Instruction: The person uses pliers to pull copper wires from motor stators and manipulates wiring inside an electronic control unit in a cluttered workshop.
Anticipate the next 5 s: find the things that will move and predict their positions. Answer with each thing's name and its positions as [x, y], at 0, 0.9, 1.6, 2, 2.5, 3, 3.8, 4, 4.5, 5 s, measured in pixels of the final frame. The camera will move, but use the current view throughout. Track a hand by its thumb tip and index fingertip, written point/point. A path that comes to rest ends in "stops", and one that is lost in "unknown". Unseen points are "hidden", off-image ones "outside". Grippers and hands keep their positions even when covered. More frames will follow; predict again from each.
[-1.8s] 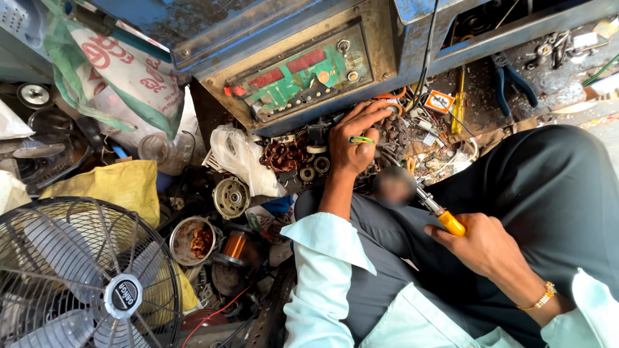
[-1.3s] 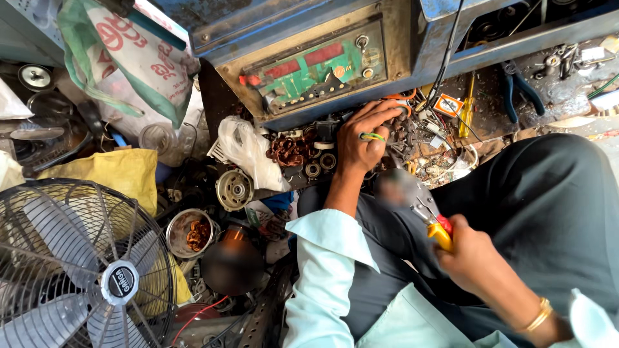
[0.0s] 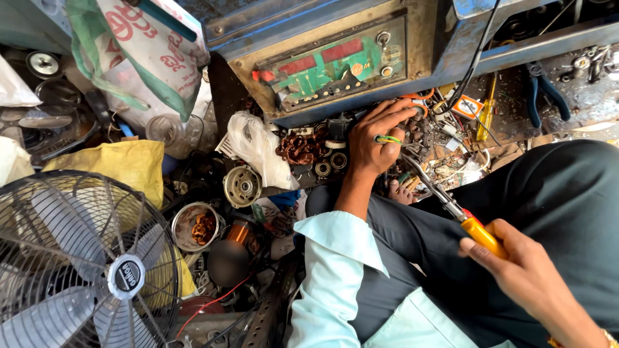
metal snips with yellow and red handles: [455, 210] [452, 205] [443, 214] [444, 215] [450, 219] [452, 221] [444, 218] [451, 218] [497, 210] [467, 236]
right hand: [463, 244]/[478, 247] [458, 235]/[456, 222] [439, 254]/[446, 245] [455, 244]/[465, 223] [456, 248]/[470, 225] [456, 246]/[474, 232] [440, 243]/[461, 237] [440, 238]/[459, 250] [466, 228]/[471, 235] [457, 263]/[473, 255]

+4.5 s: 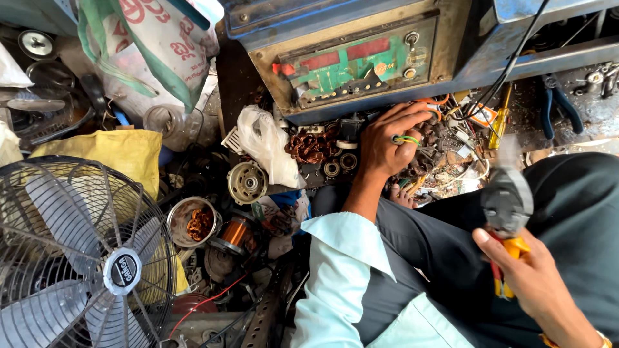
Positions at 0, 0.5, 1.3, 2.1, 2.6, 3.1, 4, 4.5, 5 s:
metal snips with yellow and red handles: [506, 217] [473, 242] [467, 231] [463, 226] [455, 230] [463, 228] [450, 227] [451, 227] [456, 229]
left hand: [412, 132]/[425, 114] [415, 142]/[429, 122] [417, 136]/[433, 124] [420, 131]/[433, 126] stops
right hand: [475, 234]/[479, 242] [463, 269]/[478, 262] [475, 279]/[479, 242] [477, 255]/[485, 231] [462, 257]/[473, 235] [482, 259]/[492, 230] [449, 253]/[462, 245] [443, 246]/[441, 257] [439, 246]/[454, 262]

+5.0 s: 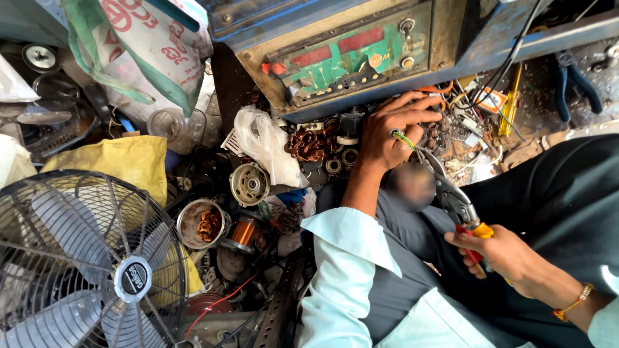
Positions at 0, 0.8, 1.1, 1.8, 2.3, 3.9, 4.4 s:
metal snips with yellow and red handles: [466, 218] [462, 230] [466, 231] [465, 231] [459, 224] [399, 248] [375, 240]
dark motor stator with green and yellow leads: [415, 137] [418, 137] [416, 136] [417, 138] [414, 138] [348, 189] [350, 197]
left hand: [417, 129]/[434, 116] [416, 122]/[432, 115] [414, 122]/[431, 113] [414, 125]/[429, 115] [412, 126]/[428, 116] [352, 161]/[363, 142] [346, 178]/[358, 172]
right hand: [449, 237]/[464, 253] [452, 252]/[471, 251] [460, 257]/[482, 262] [456, 255]/[483, 263] [450, 247]/[475, 255] [406, 241]/[416, 243] [422, 244]/[431, 245]

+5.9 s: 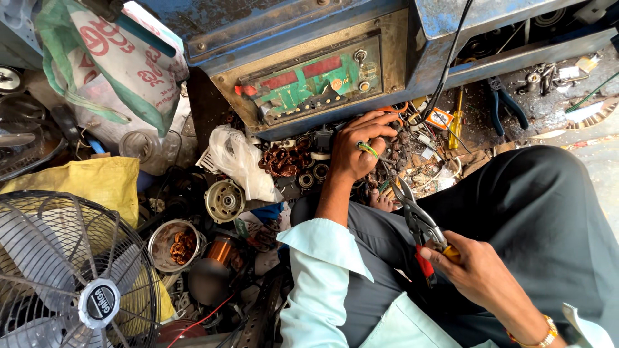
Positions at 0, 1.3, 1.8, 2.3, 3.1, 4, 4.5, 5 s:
metal snips with yellow and red handles: [428, 236] [415, 226] [416, 229] [405, 227] [468, 216] [436, 219] [454, 230] [443, 224]
right hand: [420, 250]/[440, 255] [403, 245]/[430, 237] [421, 247]/[403, 250] [397, 265]/[403, 255] [446, 268]/[449, 255] [439, 240]/[452, 226] [463, 265]/[473, 248] [458, 263]/[462, 230]

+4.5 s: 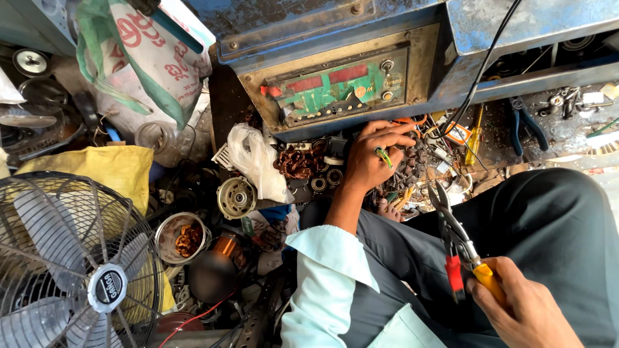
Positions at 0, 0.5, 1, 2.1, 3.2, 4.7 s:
metal snips with yellow and red handles: [462, 247] [453, 241] [455, 213] [447, 228] [441, 230] [443, 237]
right hand: [470, 284]/[481, 267] [467, 281]/[471, 248] [467, 234]/[463, 218] [474, 248]/[477, 235] [451, 249]/[462, 239] [430, 256]/[443, 272]

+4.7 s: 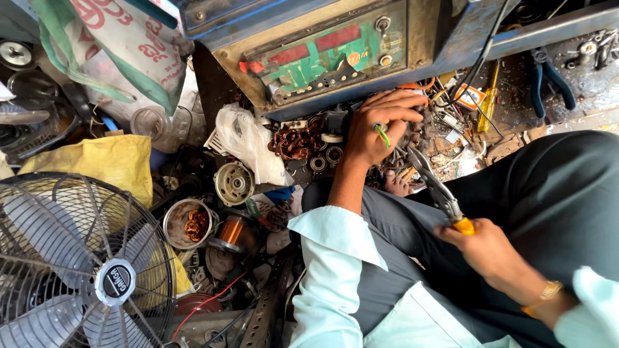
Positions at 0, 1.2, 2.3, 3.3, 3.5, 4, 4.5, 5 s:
metal snips with yellow and red handles: [452, 210] [444, 208] [437, 213] [447, 221] [447, 220] [479, 214] [458, 221] [460, 224]
right hand: [437, 231]/[452, 247] [441, 232]/[451, 243] [414, 251]/[429, 250] [440, 245]/[449, 232] [436, 242]/[448, 237] [469, 238]/[474, 239] [449, 243]/[458, 249] [458, 251]/[473, 250]

